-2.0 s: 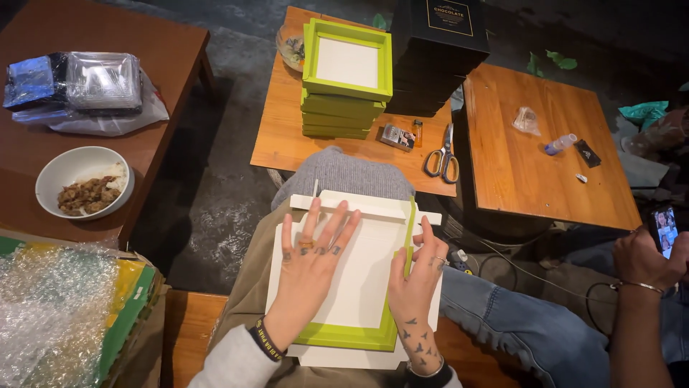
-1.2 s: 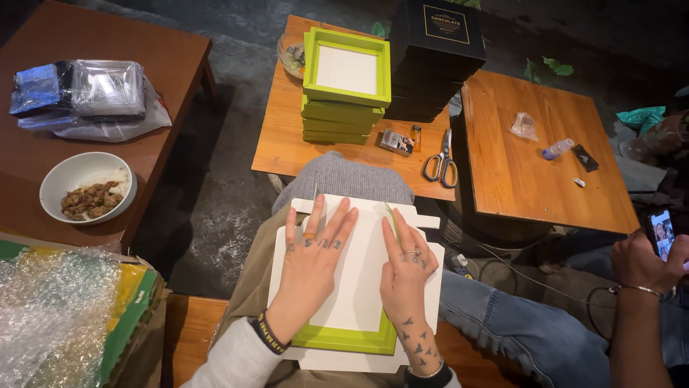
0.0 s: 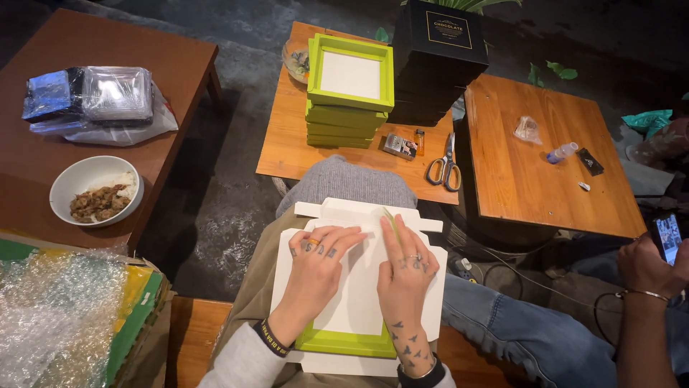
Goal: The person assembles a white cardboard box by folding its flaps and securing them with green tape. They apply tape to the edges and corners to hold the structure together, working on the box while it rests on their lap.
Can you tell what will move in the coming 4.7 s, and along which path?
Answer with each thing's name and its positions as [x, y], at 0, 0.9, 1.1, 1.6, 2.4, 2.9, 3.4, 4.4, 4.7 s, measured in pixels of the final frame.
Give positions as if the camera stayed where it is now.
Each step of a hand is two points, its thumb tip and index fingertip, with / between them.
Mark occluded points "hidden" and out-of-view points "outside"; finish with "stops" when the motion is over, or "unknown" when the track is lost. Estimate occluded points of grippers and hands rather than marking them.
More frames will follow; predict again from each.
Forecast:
left hand: [324, 257]/[364, 236] [354, 233]/[350, 237] [353, 232]/[350, 236] [352, 231]/[350, 236] [358, 235]/[354, 238] [355, 232]/[353, 235] [354, 234]/[354, 236] stops
right hand: [398, 262]/[384, 223] [382, 233]/[377, 250] [380, 235]/[378, 252] [392, 230]/[388, 233] [374, 235]/[373, 236] stops

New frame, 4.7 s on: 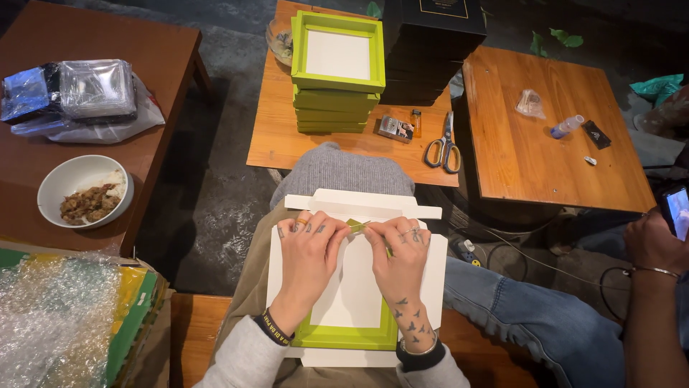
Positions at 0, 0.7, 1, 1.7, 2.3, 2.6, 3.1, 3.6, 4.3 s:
green and white cardboard tray: [347, 283] [345, 284] [345, 285] [347, 288] [345, 296] [338, 310] [335, 320] [333, 322] [340, 315]
left hand: [349, 227]/[346, 233] [336, 231]/[347, 232] [326, 229]/[347, 234] [311, 248]/[302, 238] [313, 253]/[302, 251] [312, 265]/[303, 265] [302, 274]/[311, 267] [311, 306]/[303, 280] [299, 266]/[291, 272]
right hand: [366, 226]/[367, 229] [365, 235]/[365, 233] [374, 236]/[366, 234] [398, 255]/[408, 241] [398, 258]/[404, 258] [392, 269]/[400, 273] [379, 278]/[380, 267] [368, 309]/[377, 285] [375, 268]/[370, 257]

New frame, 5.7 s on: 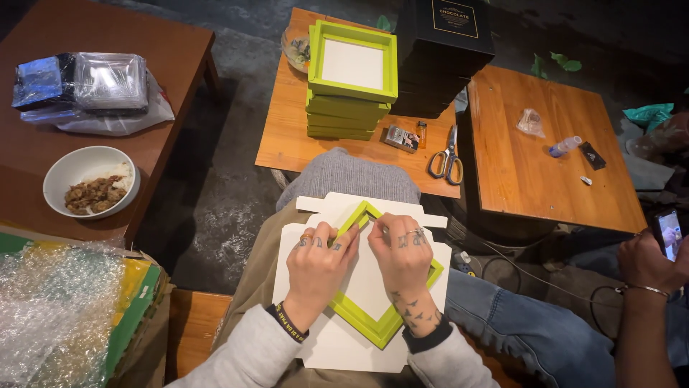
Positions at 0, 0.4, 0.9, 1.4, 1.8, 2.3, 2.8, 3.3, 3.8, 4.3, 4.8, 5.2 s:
green and white cardboard tray: [370, 274] [371, 273] [371, 273] [373, 273] [372, 273] [371, 275] [349, 275] stops
left hand: [358, 240]/[354, 233] [354, 243]/[353, 233] [353, 240]/[354, 230] [353, 241]/[353, 233] [353, 242]/[358, 228] [349, 237]/[357, 219] [366, 232]/[376, 220] [326, 235]/[341, 226] [333, 238]/[337, 229] [336, 244]/[338, 234] [336, 242]/[342, 229] [334, 243]/[344, 226]
right hand: [385, 222]/[380, 223] [385, 221]/[381, 217] [377, 224]/[373, 219] [383, 218]/[385, 213] [379, 220]/[380, 214] [374, 221]/[384, 211] [389, 245]/[396, 236] [365, 240]/[370, 233] [355, 224]/[358, 225] [361, 222]/[356, 225] [363, 231]/[360, 227] [361, 233]/[359, 229]

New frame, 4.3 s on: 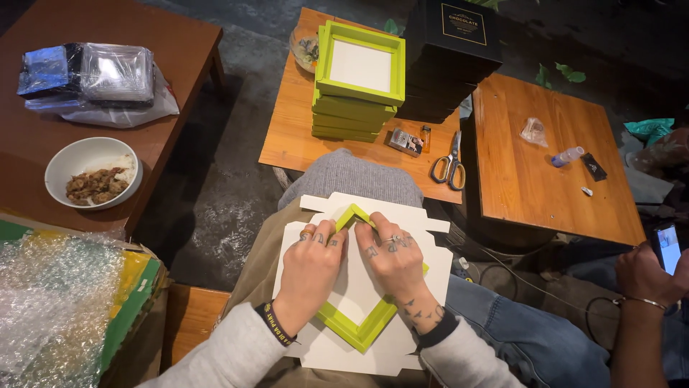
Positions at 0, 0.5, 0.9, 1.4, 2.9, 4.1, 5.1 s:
green and white cardboard tray: [356, 276] [357, 277] [358, 277] [354, 279] [368, 50] [373, 53] [373, 53]
left hand: [340, 245]/[342, 235] [339, 243]/[347, 230] [338, 244]/[349, 228] [350, 228]/[351, 208] [213, 177]/[234, 170] [289, 255]/[279, 248] [350, 265]/[355, 234]
right hand: [366, 224]/[361, 226] [368, 233]/[365, 228] [366, 235]/[364, 230] [368, 228]/[373, 219] [408, 70]/[417, 68] [431, 292]/[446, 275] [354, 236]/[368, 202]

